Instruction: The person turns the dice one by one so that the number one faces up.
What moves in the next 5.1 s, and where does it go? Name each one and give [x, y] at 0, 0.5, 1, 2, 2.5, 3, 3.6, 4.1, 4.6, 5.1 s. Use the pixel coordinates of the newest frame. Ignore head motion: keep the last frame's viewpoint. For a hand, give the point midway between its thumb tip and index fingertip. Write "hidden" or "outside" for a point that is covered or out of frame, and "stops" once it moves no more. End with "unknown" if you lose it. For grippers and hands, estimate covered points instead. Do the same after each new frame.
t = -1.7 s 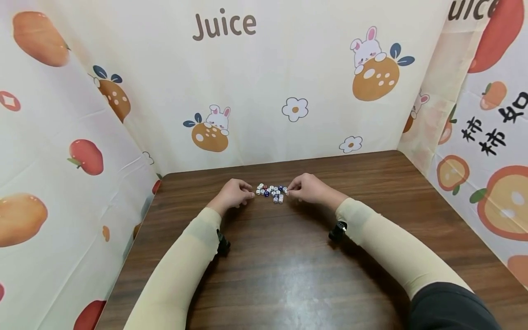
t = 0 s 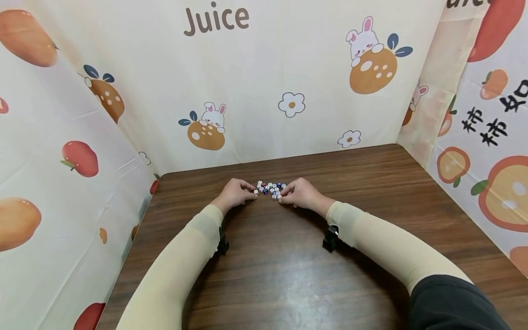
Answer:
small white die: [280, 199] [279, 198] [281, 200] [279, 201] [277, 202] [267, 206] [266, 210] stops
right hand: [280, 200] [279, 200] [281, 203] [279, 204] [277, 207] [267, 211] [266, 215] [266, 215] [280, 193] [288, 190]

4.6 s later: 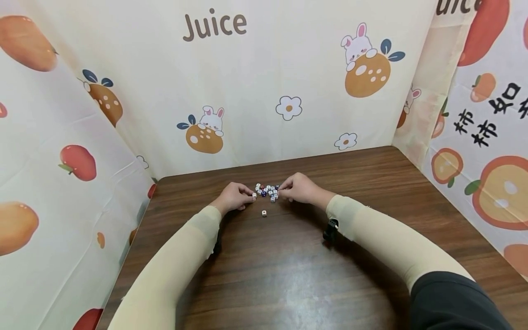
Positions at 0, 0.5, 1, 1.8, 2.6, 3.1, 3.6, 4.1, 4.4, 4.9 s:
right hand: [278, 195] [286, 192] [285, 193] [285, 193] [289, 194] [290, 191] [287, 192] [288, 195] stops

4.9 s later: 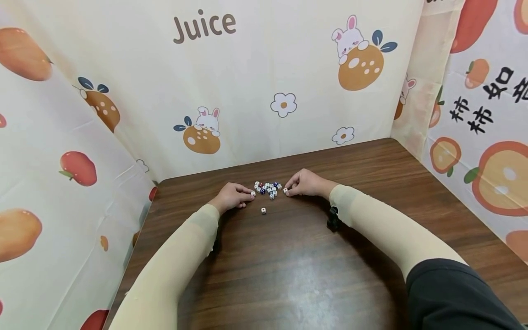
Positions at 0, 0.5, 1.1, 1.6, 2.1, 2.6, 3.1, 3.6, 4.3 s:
small white die: [285, 191] [286, 191] [285, 190] [285, 192] [285, 196] [276, 207] [271, 209] stops
right hand: [286, 194] [286, 194] [286, 194] [286, 195] [287, 199] [277, 210] [271, 213] stops

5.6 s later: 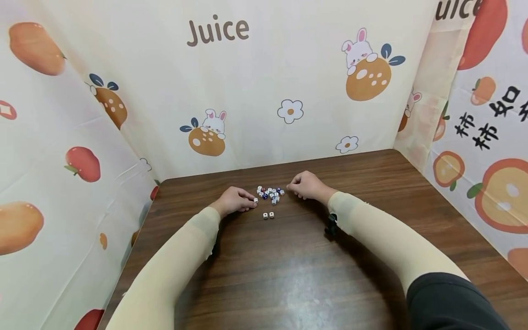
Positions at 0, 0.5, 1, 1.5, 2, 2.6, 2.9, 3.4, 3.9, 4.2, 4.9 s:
right hand: [289, 190] [289, 191] [286, 194] [286, 194] [283, 195] [286, 197] [288, 197] [291, 194] [288, 197] [288, 198] [286, 204]

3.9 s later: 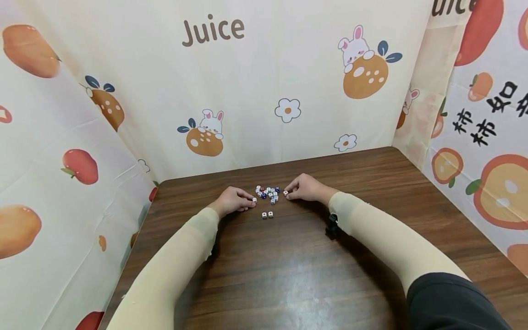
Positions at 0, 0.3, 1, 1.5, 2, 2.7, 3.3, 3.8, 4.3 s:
small white die: [286, 192] [286, 193] [285, 199] [277, 212] stops
right hand: [286, 196] [286, 198] [285, 204] [278, 215] [277, 218] [277, 218] [277, 218] [277, 218] [281, 204]

